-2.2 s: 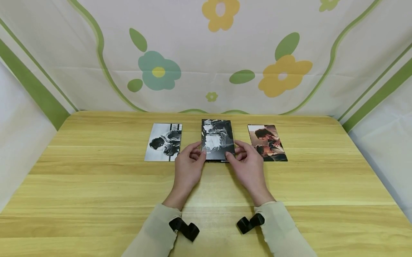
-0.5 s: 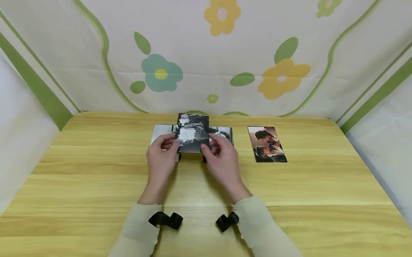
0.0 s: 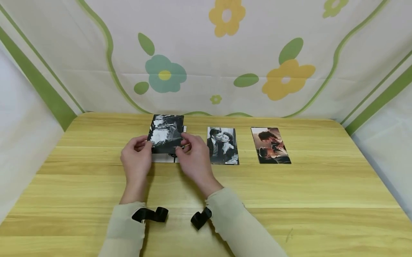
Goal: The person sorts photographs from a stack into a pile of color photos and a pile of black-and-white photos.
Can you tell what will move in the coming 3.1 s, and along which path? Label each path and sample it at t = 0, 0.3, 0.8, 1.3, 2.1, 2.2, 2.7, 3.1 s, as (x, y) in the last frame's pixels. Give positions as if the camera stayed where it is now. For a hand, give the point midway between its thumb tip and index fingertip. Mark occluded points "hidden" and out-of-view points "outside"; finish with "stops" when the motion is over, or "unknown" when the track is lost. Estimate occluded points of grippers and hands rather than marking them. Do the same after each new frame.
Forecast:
dark black-and-white photo with a bright patch: (165, 133) (168, 139) (169, 143) stops
left hand: (148, 139) (149, 143) (152, 149) (153, 149) (157, 140) (163, 139) (193, 143) (198, 149)
right hand: (178, 141) (179, 147) (180, 150) (180, 151) (186, 145) (193, 144) (236, 143) (237, 145)

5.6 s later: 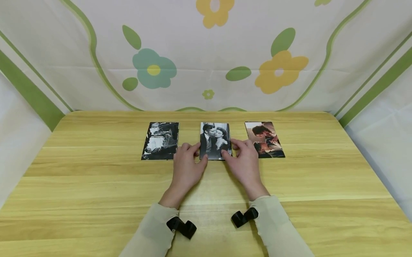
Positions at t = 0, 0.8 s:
black-and-white portrait photo of a couple: (216, 141) (214, 131)
left hand: (203, 151) (198, 139)
right hand: (226, 146) (226, 137)

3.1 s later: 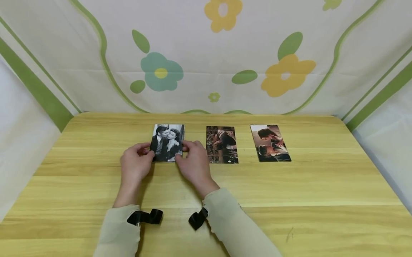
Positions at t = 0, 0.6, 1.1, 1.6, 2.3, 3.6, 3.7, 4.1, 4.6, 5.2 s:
left hand: (149, 149) (149, 149) (148, 147) (148, 134) (199, 145) (206, 151) (207, 152) (209, 153) (208, 151) (205, 148)
right hand: (178, 149) (178, 150) (178, 149) (171, 142) (229, 140) (234, 149) (234, 149) (231, 150) (230, 150) (231, 145)

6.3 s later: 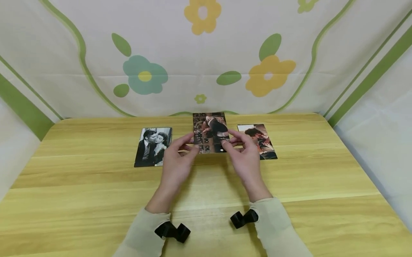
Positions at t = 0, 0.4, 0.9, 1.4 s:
dark brown color photo of a couple: (210, 133) (235, 131) (261, 129) (256, 138)
left hand: (196, 140) (222, 138) (251, 134) (248, 144)
right hand: (225, 136) (251, 132) (278, 131) (272, 140)

